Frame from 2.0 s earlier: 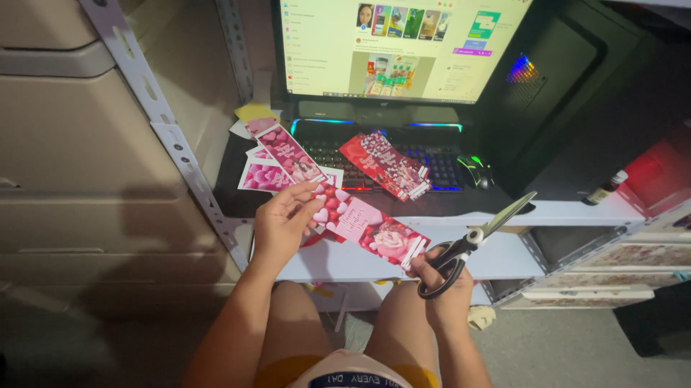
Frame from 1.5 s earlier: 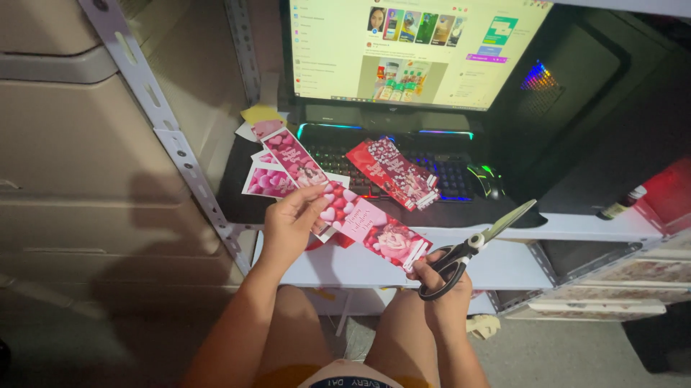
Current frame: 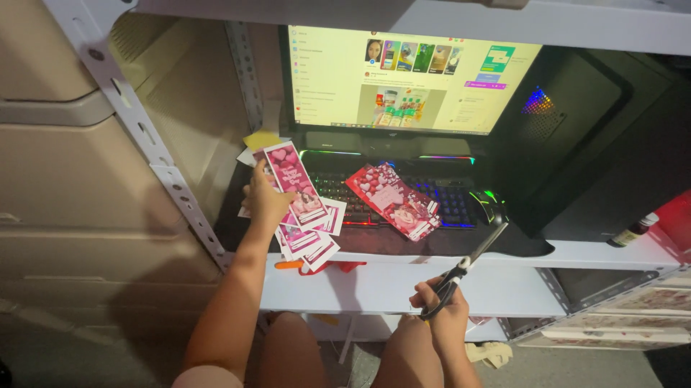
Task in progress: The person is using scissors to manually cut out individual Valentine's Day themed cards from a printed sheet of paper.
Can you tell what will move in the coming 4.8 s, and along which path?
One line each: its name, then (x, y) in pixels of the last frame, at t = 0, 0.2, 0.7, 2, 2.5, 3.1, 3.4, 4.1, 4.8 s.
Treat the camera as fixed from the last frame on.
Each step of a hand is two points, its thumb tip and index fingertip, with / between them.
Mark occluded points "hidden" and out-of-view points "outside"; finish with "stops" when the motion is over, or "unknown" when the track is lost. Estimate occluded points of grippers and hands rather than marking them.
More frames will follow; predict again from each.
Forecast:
black and white scissors: (458, 274) (445, 279) (405, 297) (397, 303) (399, 302) stops
magenta Valentine's card with white border: (295, 184) (297, 172) (327, 201) (315, 246) (317, 251) stops
left hand: (294, 190)/(265, 162) (293, 183)/(280, 174) (330, 223)/(325, 210) (378, 255)/(367, 229) (380, 256)/(366, 226) (379, 254)/(368, 227) stops
right hand: (420, 285)/(426, 286) (415, 292)/(419, 294) (391, 324)/(377, 309) (390, 343)/(374, 337) (394, 335)/(376, 339) (391, 335)/(375, 345) (390, 331)/(375, 347) (395, 333)/(379, 351) (396, 333)/(383, 352)

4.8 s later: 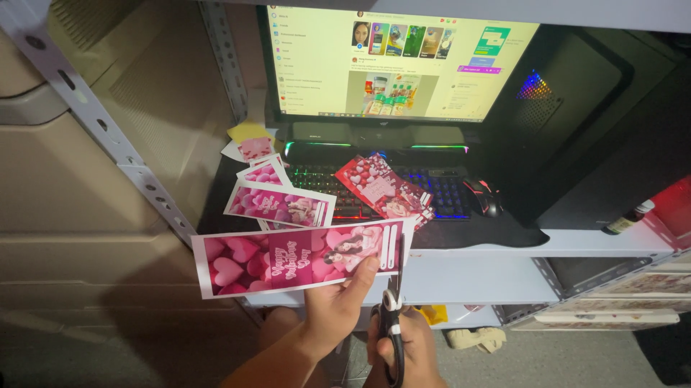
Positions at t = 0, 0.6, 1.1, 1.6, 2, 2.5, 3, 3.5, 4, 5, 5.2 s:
black and white scissors: (391, 304) (393, 306) (395, 309) (451, 282) (455, 283) (396, 312) (391, 314) stops
magenta Valentine's card with white border: (302, 259) (304, 261) (307, 265) (357, 239) (386, 230) (369, 201) (373, 192) (370, 188) (375, 189) stops
left hand: (372, 260)/(360, 232) (374, 266)/(362, 235) (378, 272)/(368, 242) (379, 295)/(378, 270) (378, 293)/(371, 225) (372, 269)/(363, 224) (376, 263)/(372, 227) (376, 263)/(371, 225) (377, 265)/(374, 228) stops
right hand: (387, 345)/(374, 358) (388, 344)/(377, 360) (390, 349)/(376, 363) (407, 303)/(408, 299) (399, 294)/(409, 292) (386, 350)/(371, 337) (385, 357)/(369, 358) (384, 358)/(369, 352) (384, 357)/(372, 357) stops

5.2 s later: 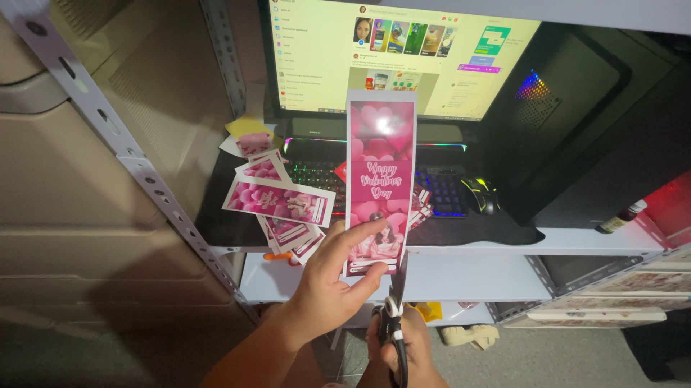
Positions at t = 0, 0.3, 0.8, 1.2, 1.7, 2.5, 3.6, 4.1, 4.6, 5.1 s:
black and white scissors: (393, 309) (393, 309) (396, 310) (397, 311) (397, 310) (399, 309) (400, 316) (402, 318) stops
magenta Valentine's card with white border: (380, 185) (378, 187) (380, 188) (382, 188) (382, 188) (385, 197) (392, 216) (397, 222) stops
left hand: (382, 263)/(381, 224) (381, 262)/(380, 224) (383, 264)/(383, 225) (386, 264)/(385, 225) (385, 264)/(384, 225) (389, 273)/(388, 233) (383, 271)/(382, 236) (386, 275)/(387, 240) stops

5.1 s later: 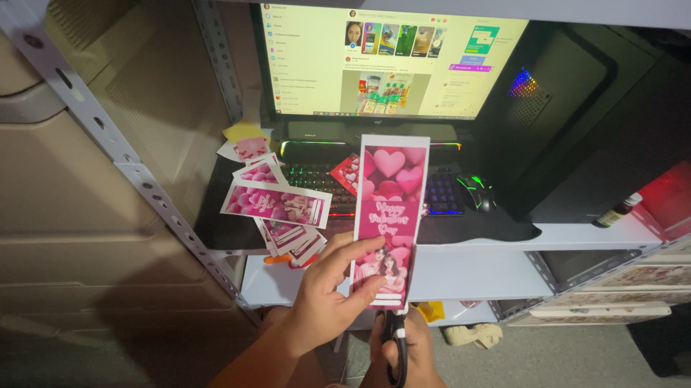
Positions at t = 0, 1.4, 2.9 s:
black and white scissors: (396, 318) (393, 320) (397, 339)
magenta Valentine's card with white border: (389, 223) (384, 223) (384, 249)
right hand: (392, 348)/(374, 352) (389, 353)/(372, 351) (378, 344)/(371, 326)

